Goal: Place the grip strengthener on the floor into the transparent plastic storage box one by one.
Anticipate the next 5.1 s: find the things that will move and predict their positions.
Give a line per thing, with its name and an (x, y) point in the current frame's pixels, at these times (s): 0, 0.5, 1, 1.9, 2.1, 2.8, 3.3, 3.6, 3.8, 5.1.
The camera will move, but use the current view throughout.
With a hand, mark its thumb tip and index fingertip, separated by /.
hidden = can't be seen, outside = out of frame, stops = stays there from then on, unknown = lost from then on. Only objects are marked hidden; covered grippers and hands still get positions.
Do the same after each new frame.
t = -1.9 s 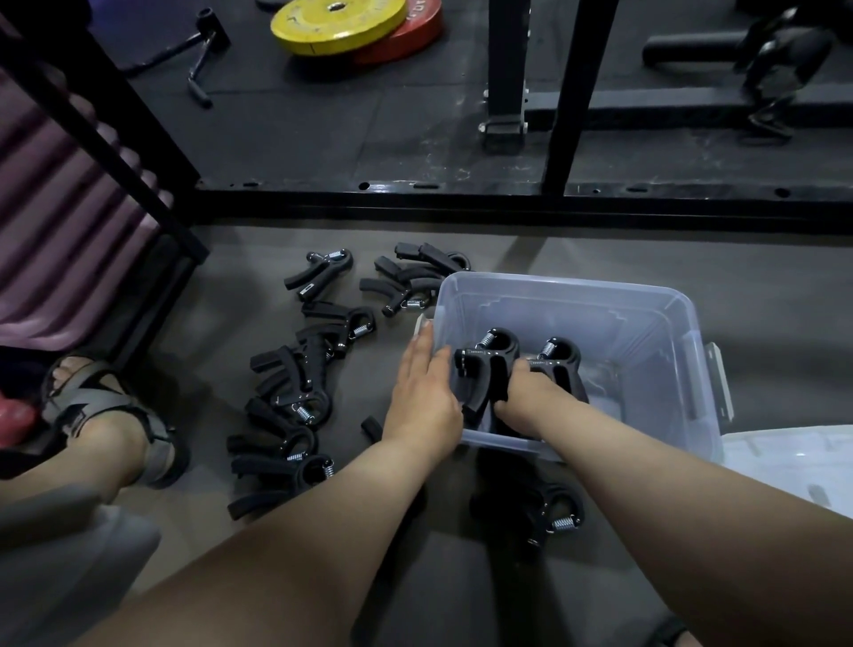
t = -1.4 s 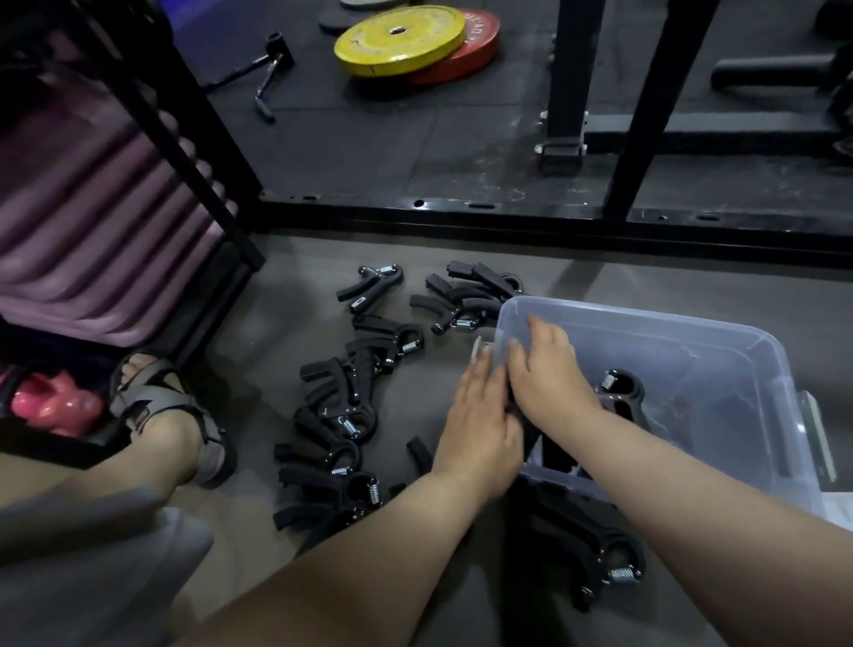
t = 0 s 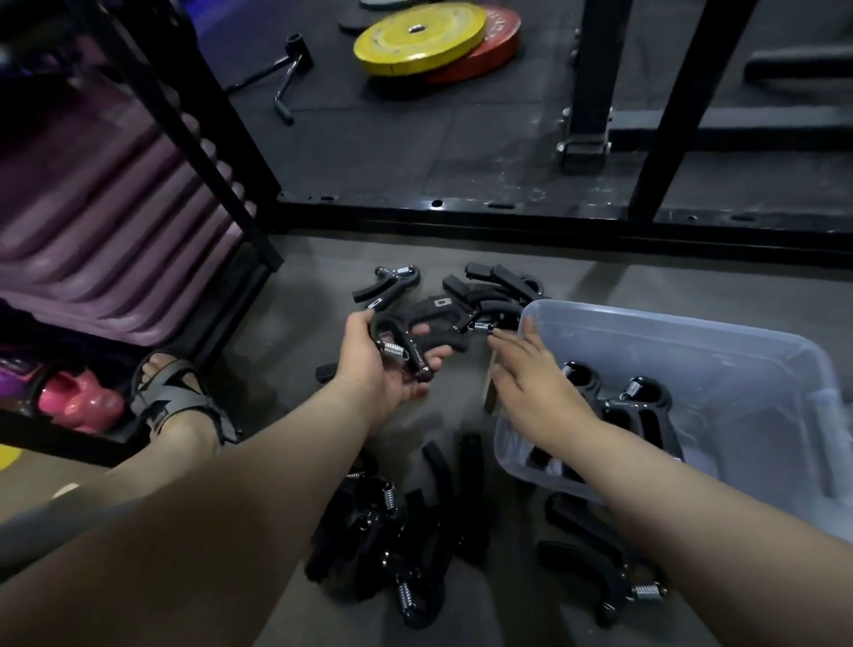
black grip strengthener: (416, 336) (545, 366) (670, 428) (648, 429) (646, 429) (643, 427) (646, 426) (641, 420) (662, 427) (662, 427)
black grip strengthener: (507, 287) (507, 287) (507, 287) (507, 287) (507, 287) (507, 287) (507, 287) (507, 287) (507, 287) (512, 312)
left hand: (385, 316)/(429, 331) (511, 288)/(562, 373) (550, 422)/(556, 379) (553, 423)/(557, 396) (553, 425)/(556, 400) (552, 426)/(553, 402) (551, 424)/(556, 402) (550, 426)/(553, 406) (550, 431)/(552, 378) (492, 340)/(484, 336)
right hand: (496, 360)/(488, 333) (563, 371)/(551, 361) (684, 411)/(692, 437) (671, 434)/(670, 441) (663, 435)/(681, 430) (654, 447)/(672, 436) (651, 418)/(642, 441) (667, 390)/(683, 403) (607, 355)/(612, 341) (498, 356)/(528, 298)

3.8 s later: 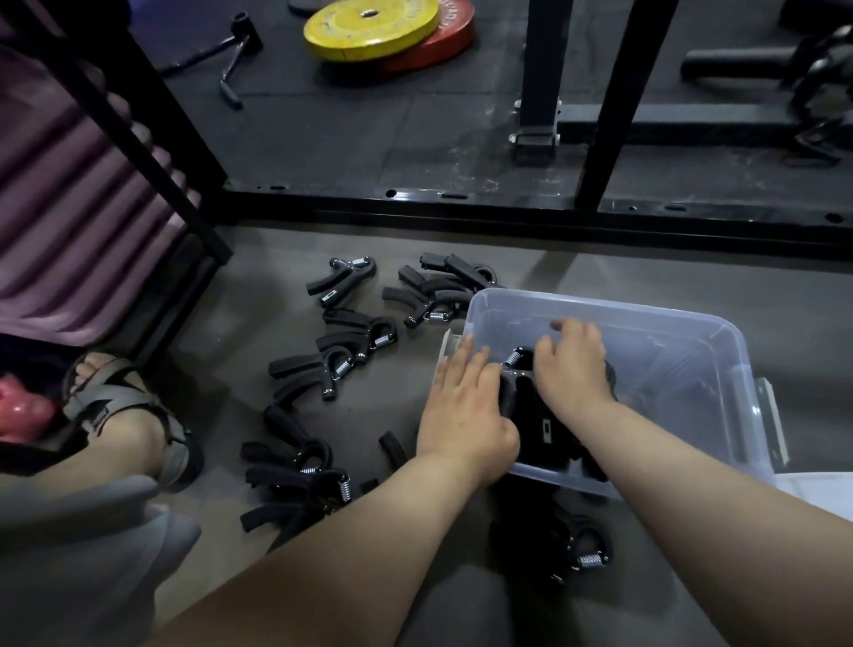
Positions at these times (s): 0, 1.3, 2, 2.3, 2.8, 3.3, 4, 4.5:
black grip strengthener: (462, 273) (465, 300) (438, 309) (392, 286) (472, 327) (539, 384) (519, 388) (518, 389)
left hand: (496, 415)/(499, 364) (447, 330)/(439, 326) (433, 318)/(415, 318) (355, 279)/(379, 315) (441, 328)/(455, 378) (471, 401)/(485, 346) (472, 404)/(482, 355) (474, 406)/(483, 358)
right hand: (550, 340)/(556, 327) (447, 344)/(474, 287) (449, 342)/(474, 290) (443, 355)/(470, 303) (485, 308)/(471, 335) (566, 379)/(571, 388) (540, 396)/(556, 386) (537, 410)/(557, 389)

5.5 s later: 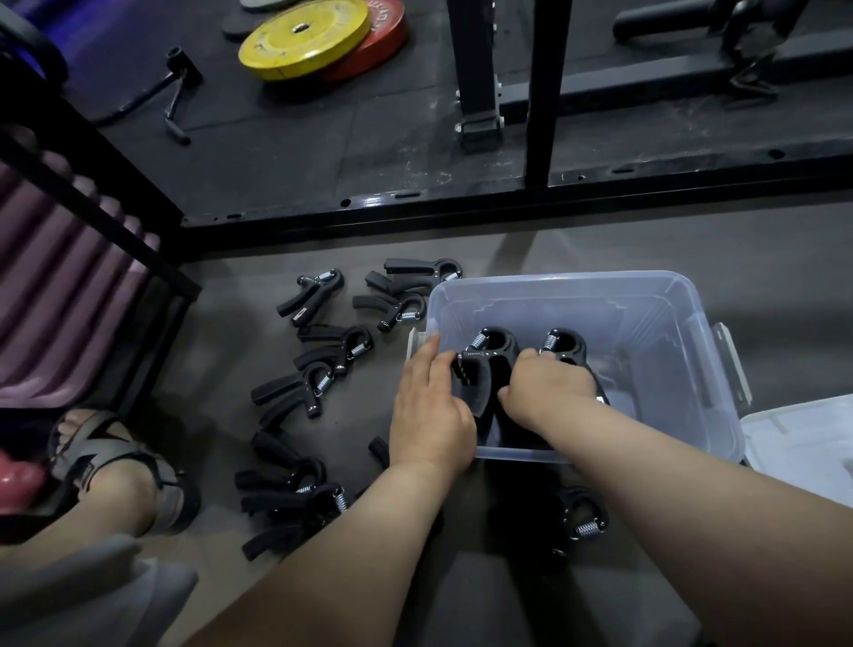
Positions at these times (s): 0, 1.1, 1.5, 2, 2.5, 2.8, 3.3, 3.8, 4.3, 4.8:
black grip strengthener: (392, 310) (392, 310) (392, 310) (396, 309) (324, 332) (360, 353) (559, 339) (568, 369) (574, 371) (562, 373)
left hand: (447, 400)/(451, 353) (351, 375)/(343, 353) (400, 326)/(390, 319) (398, 333)/(393, 320) (293, 292)/(299, 314) (304, 331)/(346, 352) (436, 370)/(435, 324) (439, 386)/(435, 337) stops
right hand: (508, 385)/(533, 361) (421, 330)/(430, 286) (423, 331)/(429, 285) (421, 330)/(427, 284) (416, 344)/(426, 296) (422, 360)/(418, 351) (564, 332)/(560, 322) (586, 365)/(579, 369) (609, 369)/(600, 368) (586, 358)/(593, 363)

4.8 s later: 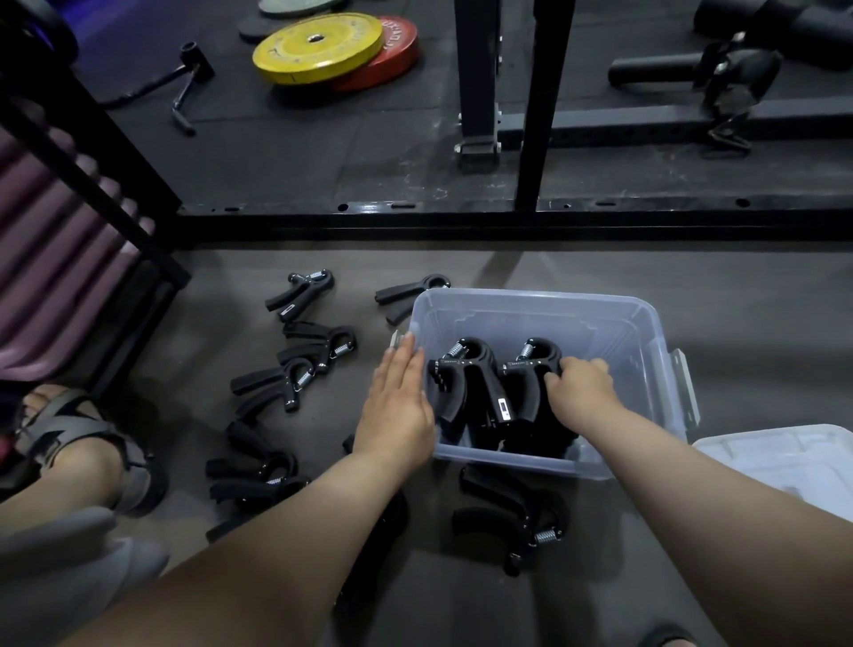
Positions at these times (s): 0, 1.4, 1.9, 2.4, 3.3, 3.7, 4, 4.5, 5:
black grip strengthener: (471, 386) (471, 386) (471, 386) (471, 386) (466, 374) (483, 373) stops
left hand: (416, 387)/(416, 340) (414, 390)/(415, 341) (415, 392)/(415, 341) (412, 392)/(417, 342) (414, 394)/(417, 347) (395, 387)/(393, 348) (325, 351)/(320, 331) (338, 364)/(312, 332) (330, 337)/(322, 338)
right hand: (556, 372)/(563, 378) (552, 392)/(574, 380) (555, 406)/(585, 381) (544, 381)/(570, 359) (450, 396)/(448, 372) (426, 327)/(431, 293) (390, 335)/(401, 291) (389, 340)/(393, 294) (386, 337)/(394, 295)

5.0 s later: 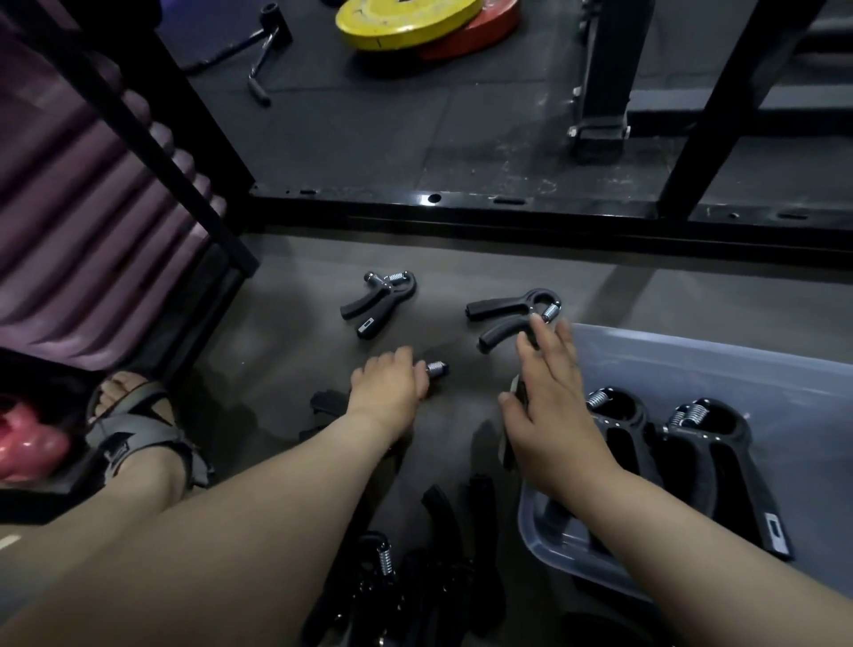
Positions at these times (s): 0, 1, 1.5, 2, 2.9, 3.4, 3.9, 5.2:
black grip strengthener: (413, 378) (394, 442) (446, 501) (452, 513) (600, 404) (637, 452) (614, 451) (607, 451)
left hand: (418, 361)/(406, 359) (418, 480)/(392, 465) (440, 513)/(413, 477) (434, 493)/(444, 476) (573, 428)/(590, 433) (558, 482)/(572, 442) (561, 486)/(572, 452) (575, 497)/(571, 497)
right hand: (506, 385)/(518, 327) (508, 398)/(517, 344) (514, 419)/(515, 360) (513, 420)/(513, 359) (623, 426)/(620, 427) (678, 456)/(685, 488) (631, 465)/(659, 449) (629, 480)/(659, 445)

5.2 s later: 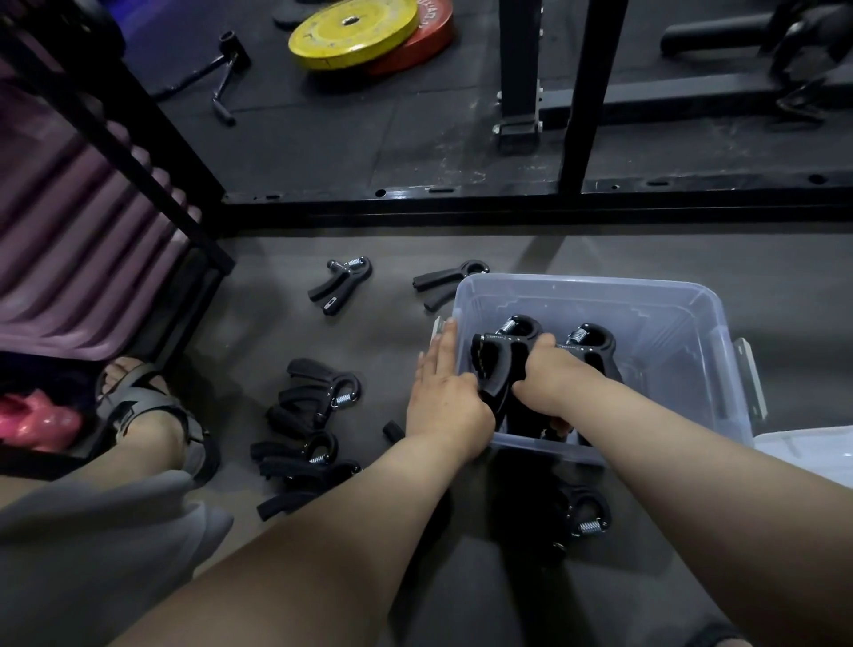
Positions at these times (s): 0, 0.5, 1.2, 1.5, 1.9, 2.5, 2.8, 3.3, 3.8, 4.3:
black grip strengthener: (505, 363) (506, 362) (502, 363) (520, 352) stops
black grip strengthener: (449, 283) (449, 283) (449, 283) (449, 283) (449, 283) (449, 283) (450, 286) (364, 345) (411, 329) (602, 315)
left hand: (475, 390)/(477, 395) (479, 393)/(475, 392) (477, 395)/(477, 381) (448, 376)/(443, 343) (390, 341)/(393, 328) (439, 307)/(434, 307) (431, 313)/(422, 309) (357, 316)/(336, 317) (350, 313)/(365, 347) (469, 357)/(471, 351)
right hand: (521, 381)/(544, 355) (515, 378)/(545, 353) (501, 342)/(528, 316) (456, 314)/(467, 276) (436, 325)/(438, 285) (437, 328)/(435, 285) (436, 328)/(433, 286) (433, 334)/(441, 295) (415, 332)/(433, 336) (602, 322)/(609, 292)

